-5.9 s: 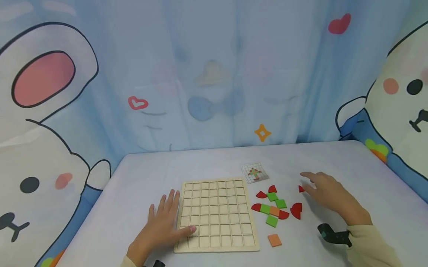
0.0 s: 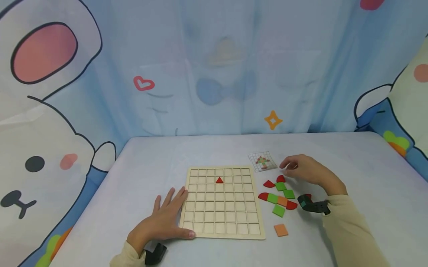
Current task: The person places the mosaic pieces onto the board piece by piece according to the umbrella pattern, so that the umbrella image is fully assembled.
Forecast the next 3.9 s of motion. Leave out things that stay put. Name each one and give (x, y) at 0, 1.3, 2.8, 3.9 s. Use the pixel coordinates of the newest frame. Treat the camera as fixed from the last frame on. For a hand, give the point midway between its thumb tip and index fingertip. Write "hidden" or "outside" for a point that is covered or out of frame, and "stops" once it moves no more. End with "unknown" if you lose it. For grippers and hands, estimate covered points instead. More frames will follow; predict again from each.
red quarter-circle tile: (281, 179) (279, 172) (219, 172) (210, 187)
right hand: (292, 171) (290, 170) (231, 167) (222, 183)

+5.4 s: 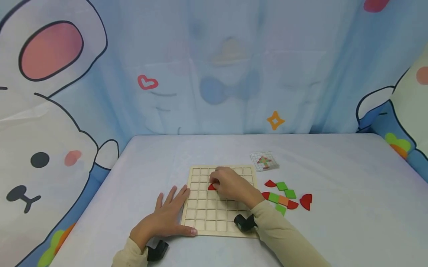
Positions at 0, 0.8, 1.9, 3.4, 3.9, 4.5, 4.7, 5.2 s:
green square tile: (282, 186) (282, 186) (283, 182) (240, 168) (225, 179) (222, 186) stops
right hand: (224, 183) (266, 169) (293, 182) (253, 166) (239, 176) (235, 182) stops

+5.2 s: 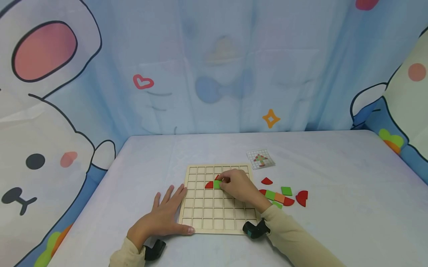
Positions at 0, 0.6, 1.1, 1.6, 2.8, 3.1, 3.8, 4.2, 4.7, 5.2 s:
red quarter-circle tile: (267, 181) (267, 181) (267, 181) (267, 181) (260, 169) (257, 167) (243, 169) (234, 175) (230, 182) (227, 184)
right hand: (231, 181) (234, 176) (258, 163) (275, 177) (270, 167) (267, 165) (257, 168) (249, 174) (243, 180) (241, 182)

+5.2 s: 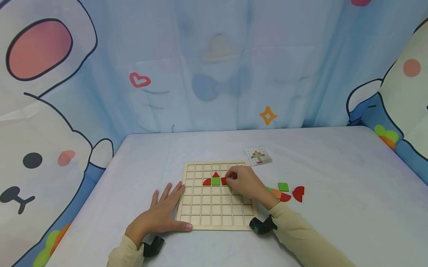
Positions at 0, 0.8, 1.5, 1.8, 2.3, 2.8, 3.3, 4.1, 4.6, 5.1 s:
red quarter-circle tile: (258, 190) (258, 190) (258, 190) (258, 190) (258, 190) (258, 190) (258, 188) (249, 172) (235, 172) (213, 173)
right hand: (239, 179) (238, 181) (250, 171) (265, 167) (285, 178) (284, 182) (268, 189) (260, 172) (247, 170) (225, 170)

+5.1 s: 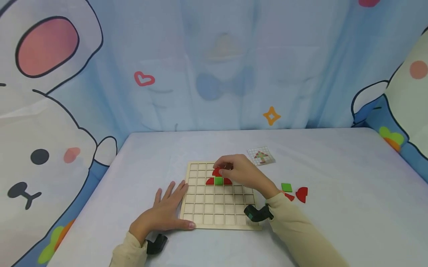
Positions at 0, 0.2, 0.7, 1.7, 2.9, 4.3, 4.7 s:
red quarter-circle tile: (217, 172) (207, 174) (201, 184) (200, 189) stops
green square tile: (270, 191) (270, 191) (270, 191) (270, 191) hidden (266, 187) (256, 181)
right hand: (229, 170) (220, 171) (215, 181) (213, 186) (236, 168) (274, 185) (267, 177)

